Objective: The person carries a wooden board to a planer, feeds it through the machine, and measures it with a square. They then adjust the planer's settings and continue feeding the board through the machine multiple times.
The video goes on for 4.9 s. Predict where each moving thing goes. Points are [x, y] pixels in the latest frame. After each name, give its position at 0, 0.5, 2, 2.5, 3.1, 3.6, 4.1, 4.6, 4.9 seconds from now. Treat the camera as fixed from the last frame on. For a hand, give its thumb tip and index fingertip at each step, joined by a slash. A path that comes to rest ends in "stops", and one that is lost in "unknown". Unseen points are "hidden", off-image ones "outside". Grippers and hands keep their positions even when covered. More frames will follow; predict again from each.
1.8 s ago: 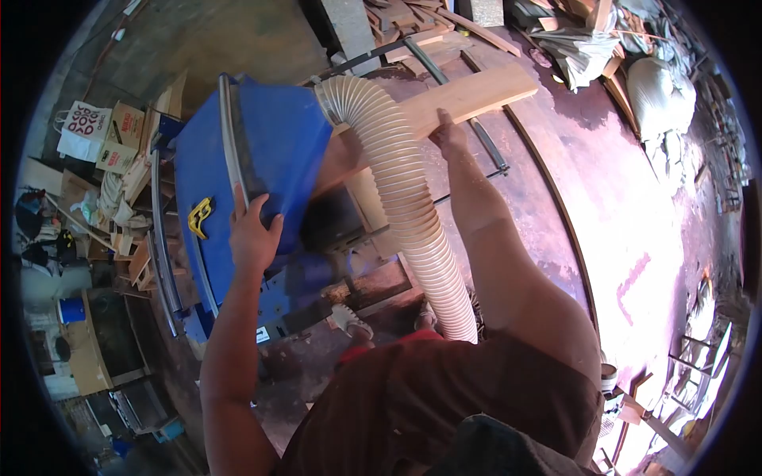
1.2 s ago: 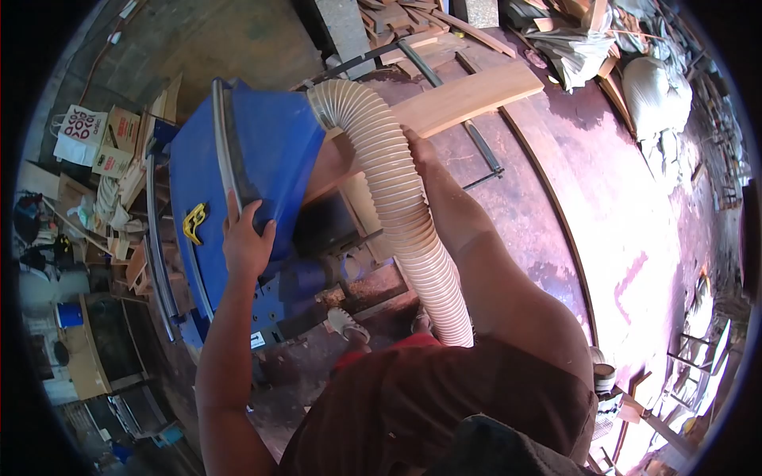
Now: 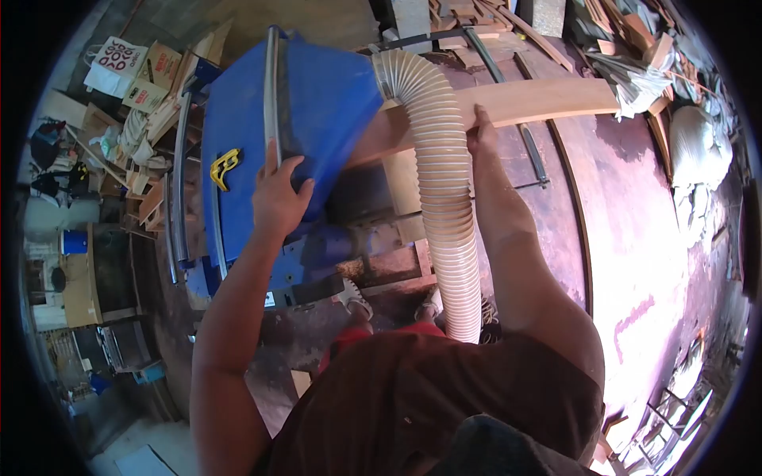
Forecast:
long wooden board: [479, 106] [488, 105] [559, 445] [235, 450] [173, 371] [153, 304] [163, 296] [167, 286] [163, 264]
yellow combination square with steel ruler: [220, 180] [220, 180] [220, 180] [220, 180] [220, 180] [231, 171] [138, 299] [137, 292] [134, 261]
left hand: [308, 180]/[300, 157] [308, 180]/[300, 155] [349, 341]/[316, 289] [200, 396]/[196, 376] [182, 371]/[192, 360] [177, 344]/[186, 342] [178, 335]/[188, 336] [173, 326]/[187, 330] [168, 308]/[181, 314]

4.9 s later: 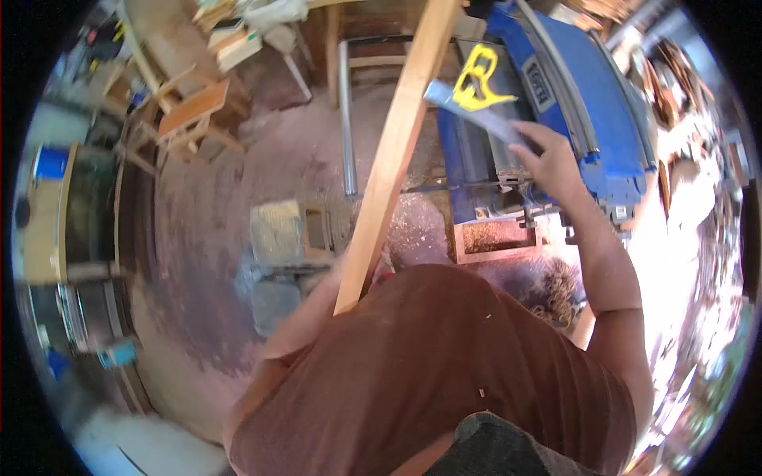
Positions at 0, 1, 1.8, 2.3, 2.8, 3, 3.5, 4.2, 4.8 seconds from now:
long wooden board: [396, 145] [435, 69] [403, 81] [382, 101] [383, 103] [391, 104] [398, 95] [397, 78] [408, 83]
yellow combination square with steel ruler: [480, 98] [610, 124] stops
left hand: [362, 231]/[383, 247] [377, 165]/[388, 191] [350, 162]/[362, 191] [297, 134]/[293, 160] [287, 142]/[281, 148] [296, 138]/[285, 142] [327, 118]/[313, 125] [337, 131]/[354, 105] [362, 129]/[381, 103]
right hand: [520, 145]/[520, 122] [615, 253]/[636, 246] [629, 205]/[640, 200] [414, 109]/[405, 112] [421, 116]/[416, 119] [412, 115]/[408, 120] [444, 110]/[437, 116] [407, 157]/[419, 170] [412, 159]/[421, 169]

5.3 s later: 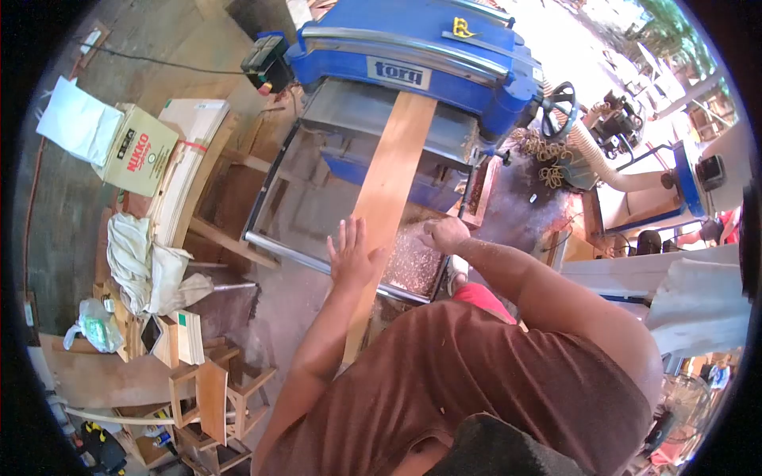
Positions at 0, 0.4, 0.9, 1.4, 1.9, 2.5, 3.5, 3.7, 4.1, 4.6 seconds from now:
long wooden board: [387, 184] [376, 173] [347, 184] [359, 166] [358, 173] [455, 24] stops
left hand: [380, 246]/[360, 217] [385, 231]/[365, 205] [408, 222]/[373, 215] [425, 193]/[380, 190] [429, 162]/[396, 161] [543, 199]/[539, 206] [552, 13]/[548, 13] [491, 8]/[479, 3] [480, 9]/[468, 2] [482, 7]/[470, 1]
right hand: [422, 235]/[430, 230] [444, 237]/[446, 233] [568, 257]/[572, 263] [565, 225]/[565, 226] [562, 176]/[564, 180] [559, 141]/[562, 139] [537, 37]/[535, 40] [518, 19]/[516, 21] [490, 16]/[487, 10] [490, 19]/[487, 17]

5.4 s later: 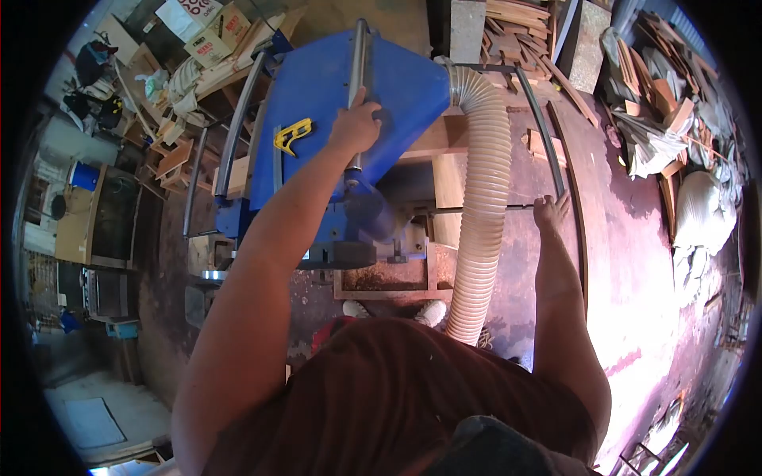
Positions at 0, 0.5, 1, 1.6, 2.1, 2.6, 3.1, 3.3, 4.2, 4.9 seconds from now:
long wooden board: [426, 140] [426, 140] [426, 140] [426, 140] [438, 139] [450, 135] [454, 137] [453, 136] [508, 132] [514, 134]
right hand: [540, 196]/[547, 194] [541, 197]/[548, 194] [540, 197]/[556, 185] [533, 175]/[549, 154] [517, 159]/[521, 131] [531, 155]/[536, 131] [515, 166]/[519, 139] [518, 165]/[526, 139] [509, 139]/[504, 145] [529, 139]/[522, 143]

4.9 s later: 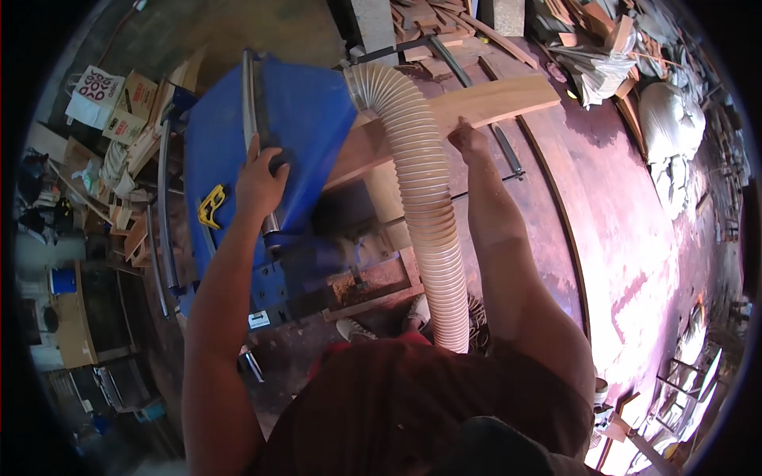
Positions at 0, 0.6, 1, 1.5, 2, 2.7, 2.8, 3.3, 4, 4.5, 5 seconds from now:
long wooden board: [443, 114] [447, 110] [441, 110] [448, 109] [448, 107] [575, 131] [610, 150] outside [175, 379] [171, 375] [153, 343]
yellow combination square with steel ruler: [210, 215] [210, 215] [210, 215] [210, 215] [210, 215] [210, 215] [210, 215] [210, 215] [210, 215] [222, 212] [140, 332]
left hand: [284, 163]/[278, 145] [283, 163]/[278, 146] [281, 165]/[276, 148] [282, 164]/[277, 147] [280, 164]/[275, 146] [282, 163]/[275, 147] [284, 161]/[275, 143] [199, 443]/[125, 408] [167, 394]/[186, 388] [194, 403]/[208, 402] [174, 360]/[185, 366]
right hand: [461, 113]/[455, 120] [440, 113]/[433, 118] [448, 111]/[449, 110] [450, 111]/[453, 108] [471, 106]/[474, 101] [626, 166]/[624, 153] [660, 197]/[660, 177] [649, 428]/[680, 372] [178, 336]/[170, 315] [236, 249]/[243, 233] [153, 364]/[143, 354]

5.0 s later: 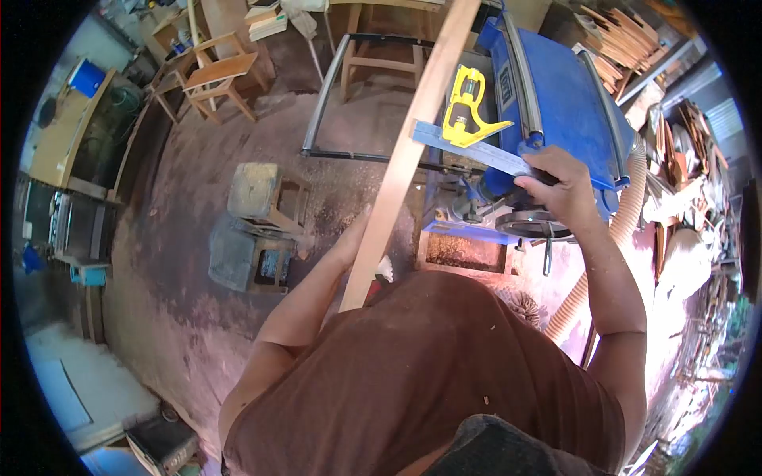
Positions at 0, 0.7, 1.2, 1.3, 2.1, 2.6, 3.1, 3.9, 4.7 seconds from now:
long wooden board: [407, 155] [408, 125] [389, 121] [388, 113] [405, 102] [392, 108] [362, 87] [361, 84] [351, 88]
yellow combination square with steel ruler: [468, 125] [459, 100] [578, 104] [577, 119] [576, 125] stops
left hand: [376, 207]/[394, 225] [353, 166]/[374, 194] [341, 182]/[350, 202] [340, 182]/[349, 204] [365, 163]/[375, 183] [344, 153]/[357, 175] [302, 108]/[296, 120] [326, 82]/[320, 80] [273, 83]/[259, 87]
right hand: [523, 183]/[529, 159] [484, 156]/[499, 136] [575, 132]/[587, 135] [579, 142]/[590, 143] [528, 250]/[535, 253] [562, 245]/[568, 249] [576, 224]/[591, 231] [382, 97]/[402, 78] [388, 96]/[416, 77]

